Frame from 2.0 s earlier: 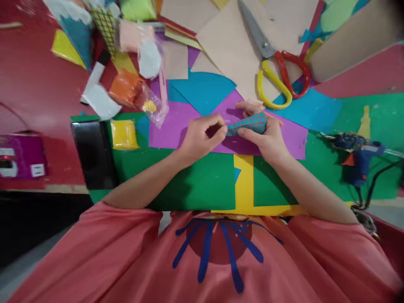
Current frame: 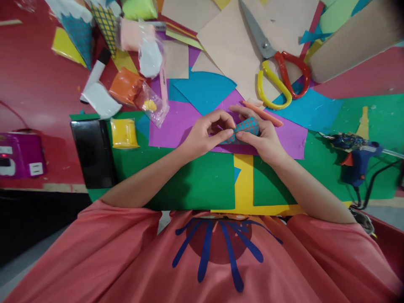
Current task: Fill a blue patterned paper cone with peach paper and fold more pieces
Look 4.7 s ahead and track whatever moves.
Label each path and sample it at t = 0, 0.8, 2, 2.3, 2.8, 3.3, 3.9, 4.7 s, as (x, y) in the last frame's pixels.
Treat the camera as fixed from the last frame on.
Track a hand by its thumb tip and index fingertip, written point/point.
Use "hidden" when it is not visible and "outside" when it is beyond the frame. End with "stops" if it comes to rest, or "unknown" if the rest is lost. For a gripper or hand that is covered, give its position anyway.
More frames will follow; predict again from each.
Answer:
blue paper cone with orange grid pattern: (244, 130) (241, 133) (244, 126) (245, 125) (247, 122) (247, 123) (249, 122) (250, 120)
left hand: (238, 131)/(232, 129) (241, 134)/(230, 131) (235, 133)/(239, 117) (232, 130)/(237, 121) (232, 132)/(239, 121) (232, 133)/(242, 123) (233, 134)/(239, 126) (231, 137)/(243, 130)
right hand: (233, 134)/(228, 112) (232, 138)/(225, 122) (249, 116)/(235, 109) (252, 108)/(235, 107) (237, 130)/(236, 110) (235, 129)/(233, 115) (237, 129)/(235, 108) (241, 124)/(235, 109)

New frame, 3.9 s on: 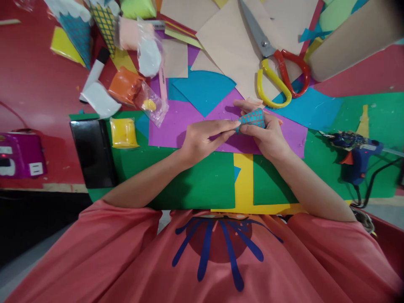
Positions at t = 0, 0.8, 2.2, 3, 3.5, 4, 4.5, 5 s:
left hand: (233, 133)/(239, 125) (231, 136)/(243, 129) (231, 124)/(237, 118) (234, 132)/(245, 119) (221, 119)/(232, 112) (223, 115)/(221, 120) (204, 102)/(204, 118) (228, 136)/(231, 112)
right hand: (237, 128)/(235, 107) (240, 123)/(235, 108) (241, 122)/(237, 117) (240, 128)/(236, 125) (245, 119)/(237, 97) (247, 114)/(238, 101) (251, 113)/(245, 110) (244, 120)/(233, 112)

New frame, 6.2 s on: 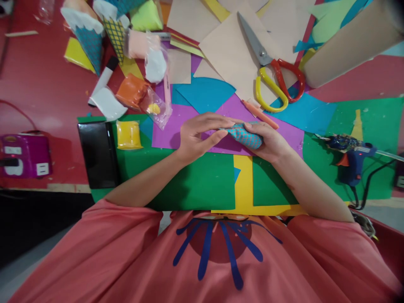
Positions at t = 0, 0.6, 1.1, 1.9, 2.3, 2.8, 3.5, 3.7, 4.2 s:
blue paper cone with orange grid pattern: (244, 136) (245, 135) (245, 127) (245, 120) (240, 119) (229, 134) (231, 140) (232, 136) (234, 118)
left hand: (228, 132)/(237, 126) (230, 131)/(233, 131) (224, 125)/(231, 119) (219, 120)/(227, 117) (236, 137)/(235, 113) (220, 141)/(225, 126) (218, 139)/(225, 132) (217, 137)/(228, 123) (231, 133)/(233, 117)
right hand: (239, 124)/(230, 124) (241, 124)/(230, 125) (244, 120)/(234, 112) (253, 112)/(241, 114) (245, 118)/(241, 125) (238, 132)/(226, 139) (240, 134)/(230, 143) (251, 119)/(252, 129) unknown

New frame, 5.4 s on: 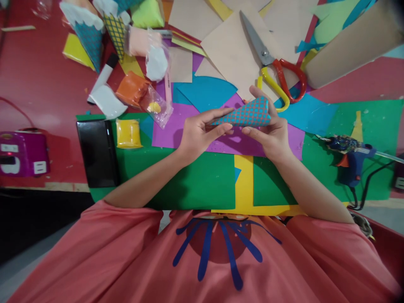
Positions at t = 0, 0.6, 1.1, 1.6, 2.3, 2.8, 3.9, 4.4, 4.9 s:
blue paper cone with orange grid pattern: (247, 114) (250, 123) (245, 116) (247, 114) (254, 109) (250, 118) (238, 113) (229, 103) (229, 103)
left hand: (234, 126)/(234, 110) (237, 131)/(237, 120) (232, 124)/(233, 114) (229, 127)/(232, 115) (228, 125)/(231, 109) (228, 128)/(230, 116) (228, 119)/(230, 105) (234, 135)/(234, 126) (243, 140)/(231, 139)
right hand: (240, 132)/(242, 121) (235, 136)/(237, 119) (254, 117)/(252, 119) (263, 111)/(254, 117) (270, 104)/(258, 114) (266, 116)/(250, 111) (247, 125)/(245, 118) (240, 130)/(239, 136) (234, 139)/(236, 143)

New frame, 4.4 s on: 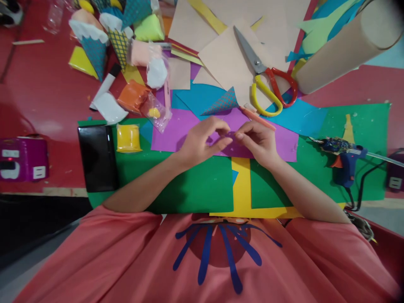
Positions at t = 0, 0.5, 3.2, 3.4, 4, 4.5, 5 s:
peach paper roll: (345, 49) (345, 49) (304, 110) (270, 163) (252, 174) (271, 174) (274, 165)
left hand: (230, 138)/(230, 129) (239, 143)/(227, 142) unknown
right hand: (235, 133)/(235, 139) (230, 141)/(233, 146) (326, 100)/(304, 102) (285, 144)/(262, 139) (288, 148)/(252, 151) (286, 160)/(268, 145) (300, 155)/(284, 139)

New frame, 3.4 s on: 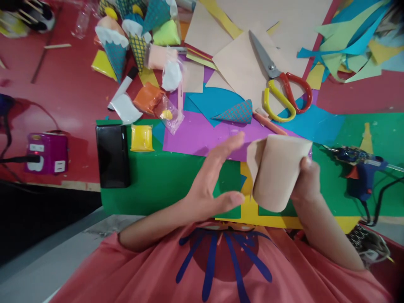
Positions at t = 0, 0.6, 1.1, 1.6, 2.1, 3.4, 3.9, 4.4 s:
peach paper roll: (281, 171) (261, 180) (282, 182) (286, 174) (285, 177) hidden hidden (380, 98)
strip of peach tissue paper: hidden (215, 161) (215, 159) (216, 157) (212, 157) (218, 149) stops
black smartphone: (113, 156) (113, 156) (113, 156) (113, 156) (113, 156) (113, 156) (112, 152) (111, 147)
left hand: (245, 196)/(238, 141) (199, 141)/(201, 145) (166, 137)/(172, 155) (165, 143)/(169, 158) (152, 137)/(162, 157) (146, 149)/(137, 134) (129, 154)/(78, 131) (130, 144)/(105, 126)
right hand: (300, 153)/(274, 145) (302, 156)/(262, 156) (300, 169)/(279, 152) (315, 165)/(297, 147) (313, 162)/(296, 152) unknown

